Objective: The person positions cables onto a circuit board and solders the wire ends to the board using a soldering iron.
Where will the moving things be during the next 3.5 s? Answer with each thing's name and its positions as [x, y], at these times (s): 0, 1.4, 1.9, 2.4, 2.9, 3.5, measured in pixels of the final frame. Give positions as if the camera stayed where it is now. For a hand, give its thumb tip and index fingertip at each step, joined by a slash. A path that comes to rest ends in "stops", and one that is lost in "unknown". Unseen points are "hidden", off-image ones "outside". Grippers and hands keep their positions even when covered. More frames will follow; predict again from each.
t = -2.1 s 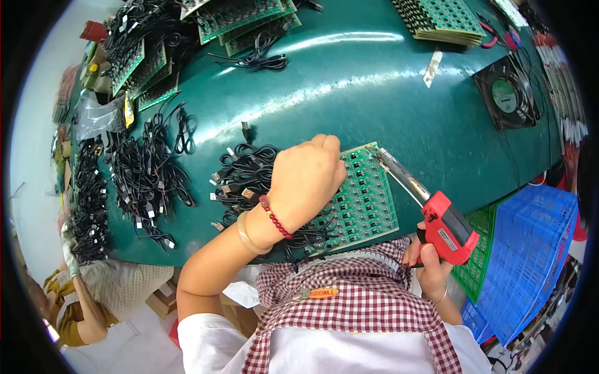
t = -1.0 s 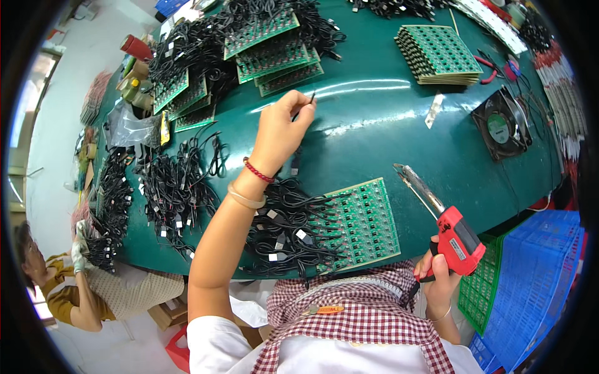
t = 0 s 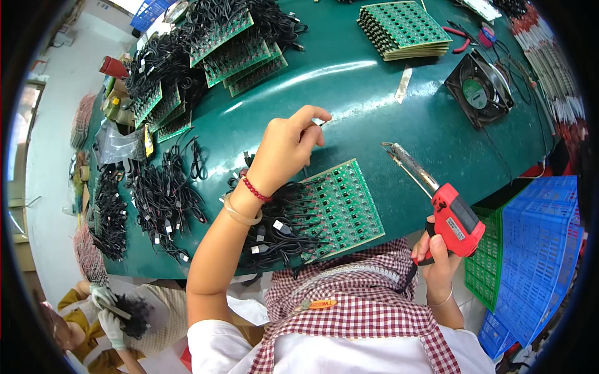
red soldering gun: [453, 216] [421, 229] [426, 229] [423, 229] [418, 236] [425, 239]
left hand: [314, 130]/[325, 117] [323, 185]/[321, 182] [323, 181]/[320, 181] [325, 178]/[319, 180] [324, 184]/[324, 183] [327, 184]/[326, 183]
right hand: [435, 236]/[431, 215] [402, 253]/[401, 235] [407, 256]/[406, 234] [406, 254]/[405, 233] [400, 263]/[398, 241] [403, 262]/[399, 255]

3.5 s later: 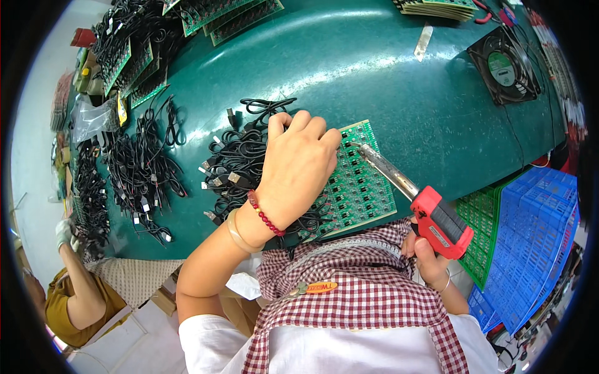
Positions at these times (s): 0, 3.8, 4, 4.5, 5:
coiled black USB cable: [266, 107] hidden [275, 100] stops
right hand: [412, 243]/[408, 234] [405, 244]/[404, 237] [411, 246]/[409, 238] [405, 244]/[404, 235] [423, 244]/[423, 220]

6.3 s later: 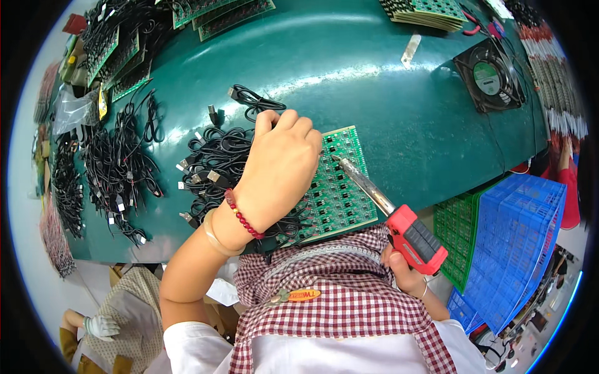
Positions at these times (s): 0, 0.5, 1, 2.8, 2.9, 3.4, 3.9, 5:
red soldering gun: [413, 237] [410, 235] [416, 239] [413, 233] [413, 234] [440, 233] [463, 220] [469, 204]
coiled black USB cable: [256, 101] [259, 101] [260, 101] [260, 102] [260, 101] [256, 103] [277, 141] [257, 122]
left hand: [310, 152]/[310, 151] [312, 153]/[312, 150] [312, 153]/[312, 152] [312, 153]/[311, 151] [312, 153]/[312, 151] [306, 157]/[311, 152] [257, 137]/[269, 124] [223, 94]/[224, 81]
right hand: [384, 257]/[384, 252] [382, 255]/[382, 248] [386, 258]/[387, 244] [385, 256]/[384, 249] [384, 255]/[384, 249] [413, 252]/[414, 222] [444, 235]/[438, 210] [451, 218]/[443, 197]

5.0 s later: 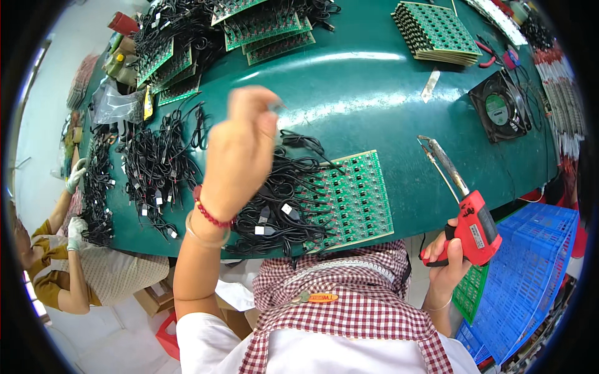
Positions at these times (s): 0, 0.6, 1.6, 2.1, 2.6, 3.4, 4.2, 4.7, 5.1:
red soldering gun: [475, 225] [470, 229] [427, 243] [423, 248] [425, 249] [433, 250] [445, 241] [450, 240] [451, 240]
left hand: [274, 116]/[274, 106] [343, 180]/[343, 174] [336, 185]/[333, 185] unknown
right hand: [458, 237]/[453, 219] [449, 244]/[443, 223] [405, 266]/[404, 250] [400, 269]/[399, 258] [400, 269]/[398, 261] [408, 269]/[409, 246] [425, 259]/[423, 236] [429, 257]/[427, 234] [430, 258]/[428, 235]

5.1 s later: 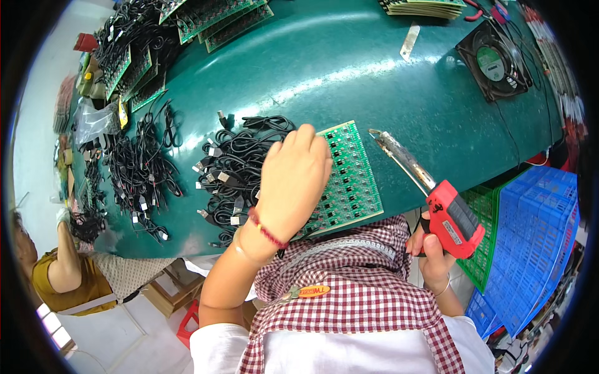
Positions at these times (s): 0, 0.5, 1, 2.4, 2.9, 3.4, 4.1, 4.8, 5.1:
red soldering gun: [452, 215] [425, 231] [418, 231] [427, 228] [438, 224] [478, 195] [480, 183] [485, 206] [485, 211]
coiled black USB cable: [169, 127] [169, 127] [169, 127] [169, 127] [169, 127] [169, 127] [153, 167] [245, 178] [311, 157]
left hand: [320, 159]/[317, 155] [321, 161]/[318, 159] [323, 163]/[318, 159] [321, 162]/[319, 158] [321, 160]/[319, 157] [262, 134]/[252, 119] [124, 167]/[128, 155] [256, 167]/[264, 140] [299, 165]/[317, 144]
right hand: [429, 236]/[426, 210] [401, 255]/[401, 229] [394, 254]/[393, 235] [403, 251]/[399, 234] [412, 246]/[408, 223] [463, 209]/[455, 186] [466, 198]/[457, 173] [467, 220]/[457, 194] [466, 226]/[458, 202]

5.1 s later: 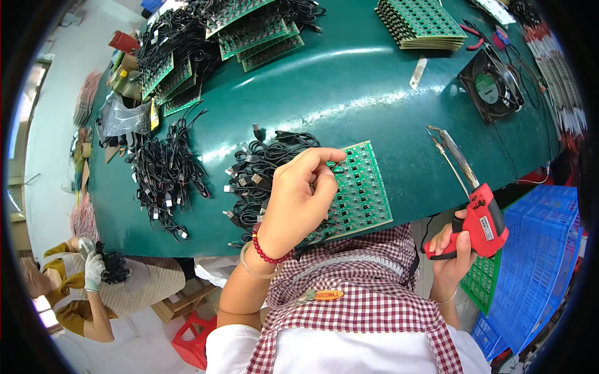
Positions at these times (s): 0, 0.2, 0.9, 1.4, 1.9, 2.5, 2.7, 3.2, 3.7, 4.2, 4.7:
red soldering gun: [483, 218] [481, 217] [469, 209] [442, 230] [427, 238] [429, 242] [422, 242] [430, 241] [428, 246] [420, 250] [424, 248]
left hand: [322, 174]/[338, 158] [333, 178]/[346, 164] [335, 189]/[359, 184] [341, 180]/[339, 176] stops
right hand: [466, 232]/[459, 211] [463, 230]/[456, 210] [450, 227]/[444, 206] [423, 251]/[421, 231] [407, 260]/[405, 254] [407, 265]/[404, 258] [402, 264]/[402, 253] [408, 264]/[407, 246] [405, 268]/[403, 253] [401, 268]/[398, 270] [402, 269]/[402, 250]

